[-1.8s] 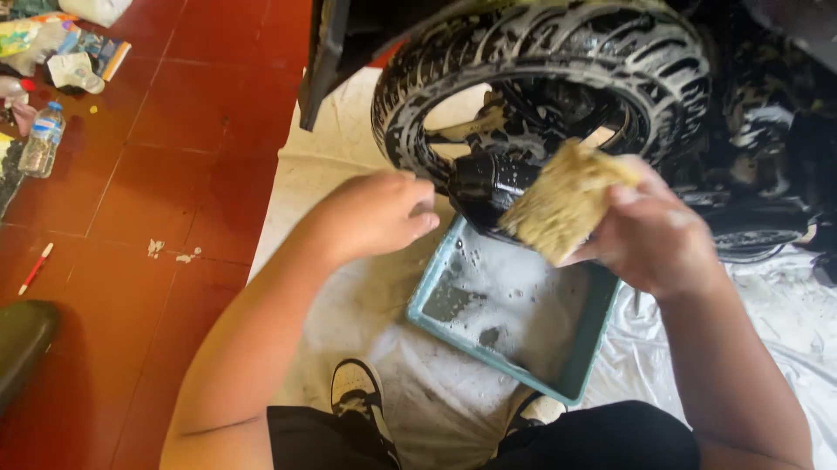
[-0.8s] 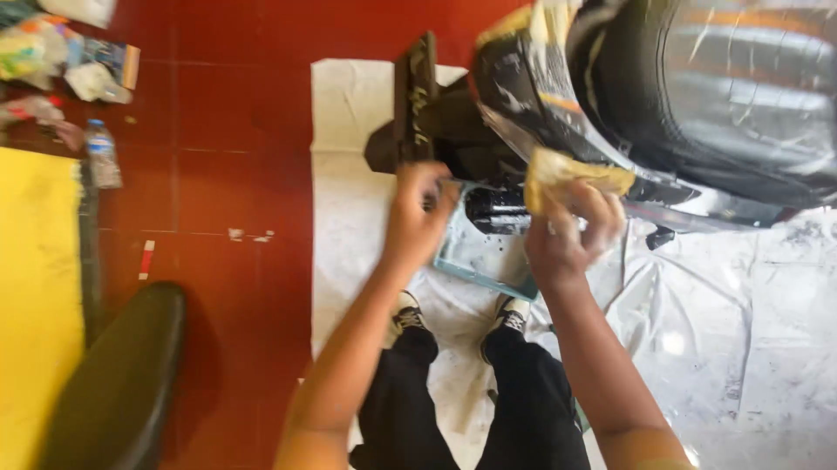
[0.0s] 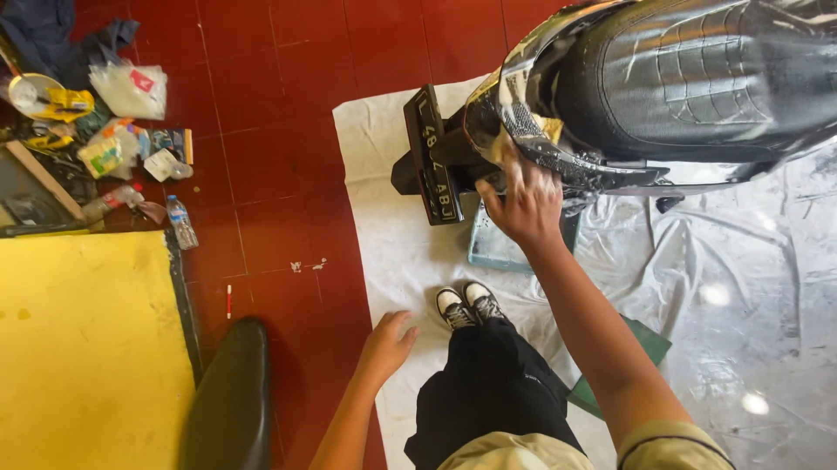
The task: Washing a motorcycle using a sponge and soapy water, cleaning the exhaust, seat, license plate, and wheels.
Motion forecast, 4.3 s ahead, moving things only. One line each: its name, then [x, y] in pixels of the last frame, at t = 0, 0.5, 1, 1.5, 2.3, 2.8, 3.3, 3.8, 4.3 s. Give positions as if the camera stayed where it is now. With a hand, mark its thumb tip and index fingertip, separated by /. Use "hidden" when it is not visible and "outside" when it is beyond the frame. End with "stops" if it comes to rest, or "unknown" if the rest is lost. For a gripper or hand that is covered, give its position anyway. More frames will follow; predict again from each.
yellow sponge: [530, 138] [546, 133] [547, 94] [547, 148] [600, 148] [638, 162] [658, 166] [622, 69] outside
left hand: [418, 328]/[413, 314] [486, 159]/[480, 129] [489, 111]/[509, 47] [505, 128]/[539, 112] [541, 111]/[563, 95] [564, 67]/[572, 50] [567, 42]/[593, 6] [588, 8]/outside outside
right hand: [469, 172]/[501, 134] [486, 186]/[519, 188] [489, 131]/[516, 103] [490, 161]/[524, 162] [590, 139]/[602, 140] [625, 155]/[645, 162] [658, 155]/[672, 175] [622, 64]/[617, 58] outside

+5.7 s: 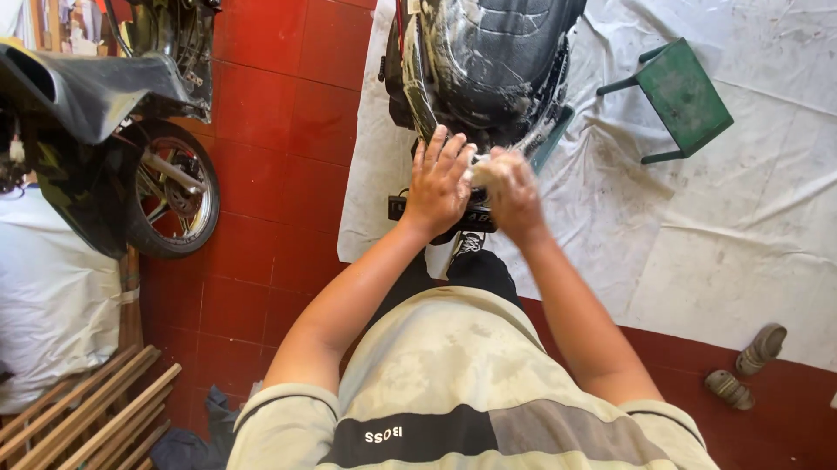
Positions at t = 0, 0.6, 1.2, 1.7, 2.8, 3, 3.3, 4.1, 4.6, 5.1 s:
yellow sponge: [485, 170] [502, 180] [545, 248] [524, 231] [510, 207] [509, 215] [513, 209] [547, 195] [506, 192] [442, 186]
teal rectangular plastic basin: [547, 138] [547, 138] [547, 138] [547, 138] [517, 177] [518, 184] [517, 182] [460, 263] stops
left hand: [467, 175]/[474, 148] [489, 171]/[486, 152] [489, 276]/[496, 271] [496, 263]/[498, 254] [489, 227]/[489, 211] [483, 234]/[486, 218] [482, 238]/[486, 219] [484, 281]/[491, 274] unknown
right hand: [493, 171]/[489, 155] [504, 189]/[509, 172] [544, 243]/[550, 241] [530, 228]/[534, 229] [520, 220]/[519, 222] [515, 219]/[514, 221] [506, 218]/[514, 208] [543, 201]/[561, 194] [506, 201]/[517, 194] [431, 205]/[430, 205]

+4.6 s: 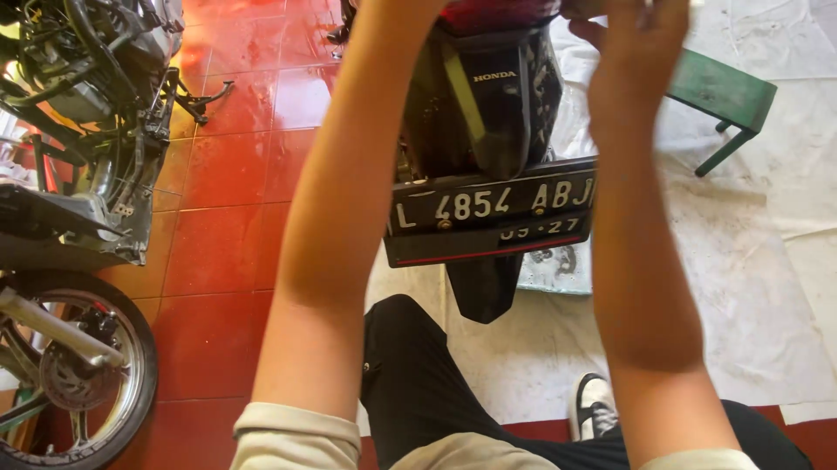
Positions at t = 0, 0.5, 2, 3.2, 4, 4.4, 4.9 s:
yellow sponge: [578, 130] [465, 31] [399, 2] hidden outside [566, 26] [531, 53]
right hand: outside [455, 61]/[454, 48] [411, 57]/[395, 7] outside outside [535, 45]/[539, 38] [509, 69]/[559, 37]

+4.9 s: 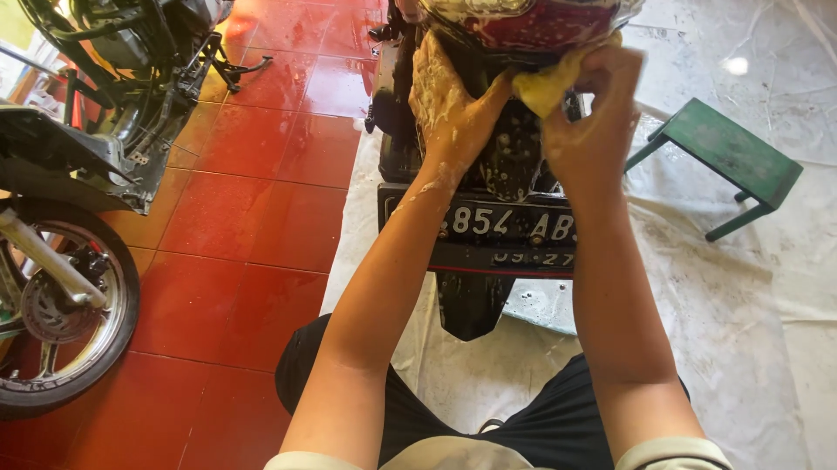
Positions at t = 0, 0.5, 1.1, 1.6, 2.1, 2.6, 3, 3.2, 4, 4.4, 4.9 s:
yellow sponge: [560, 76] [530, 88] [502, 89] [563, 118] [554, 151] [554, 105] [529, 144] [509, 212] [427, 218] [544, 228] [545, 226]
left hand: [514, 76]/[435, 29] [479, 72]/[436, 30] [463, 62]/[435, 31] [476, 76]/[437, 35] [475, 73]/[438, 38] [463, 145]/[448, 114] [463, 161]/[451, 186] [435, 161]/[432, 179] [400, 176]/[411, 182] [466, 190]/[449, 164] [505, 199]/[478, 183]
right hand: [535, 87]/[589, 64] [535, 120]/[531, 93] [499, 114]/[499, 92] [552, 146]/[560, 152] [562, 151]/[554, 144] [555, 120]/[543, 115] [535, 143]/[538, 149] [523, 208]/[520, 217] [416, 229]/[402, 235] [546, 229]/[533, 223] [532, 232]/[530, 221]

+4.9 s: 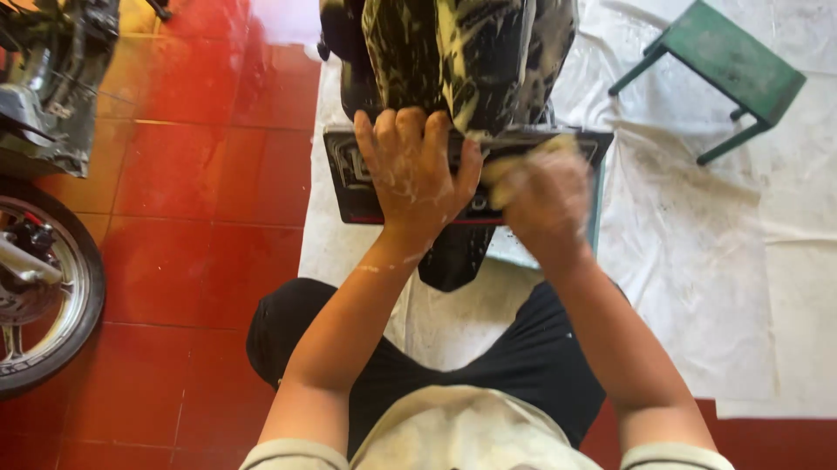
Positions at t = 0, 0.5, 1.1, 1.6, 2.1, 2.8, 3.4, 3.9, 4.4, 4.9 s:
yellow sponge: [523, 164] [516, 184] [461, 181] [494, 177] [393, 208] [435, 188] [480, 190] [531, 197] [507, 180] [525, 192]
left hand: [474, 136]/[442, 117] [477, 131]/[445, 121] [363, 93]/[357, 133] [355, 98]/[353, 139] [370, 104]/[351, 150] [364, 109]/[352, 150] [435, 141]/[400, 110] [496, 201]/[436, 112] [473, 182]/[440, 117] [492, 190]/[439, 114]
right hand: [509, 172]/[506, 160] [495, 196]/[493, 206] [465, 192]/[451, 194] [475, 186]/[493, 214] [373, 234]/[369, 239] [446, 188]/[450, 199] [472, 199]/[454, 202] [506, 204]/[504, 215] [488, 186]/[493, 199] [503, 200]/[504, 208]

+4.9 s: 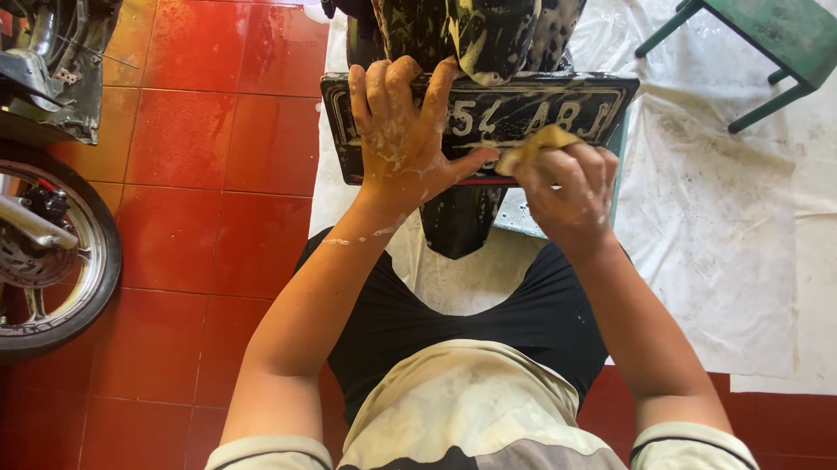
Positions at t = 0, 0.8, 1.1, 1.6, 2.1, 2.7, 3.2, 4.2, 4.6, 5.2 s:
yellow sponge: [539, 148] [514, 173] [506, 176] [438, 172] [397, 82] [548, 77] [636, 125] [601, 200] [537, 207] [531, 234]
left hand: [503, 143]/[447, 59] [469, 171]/[463, 71] [422, 179]/[436, 59] [381, 152]/[409, 56] [290, 11]/[338, 1] [428, 43]/[406, 73] [417, 46]/[403, 77] [433, 94]/[414, 59] [525, 290]/[524, 290] [493, 232]/[478, 220]
right hand: [515, 156]/[516, 164] [493, 172]/[503, 180] [489, 183]/[490, 186] [429, 192]/[426, 186] [393, 104]/[379, 96] [536, 82]/[531, 93] [624, 124]/[638, 120] [617, 186]/[608, 175] [534, 203]/[532, 199] [538, 241]/[537, 232]

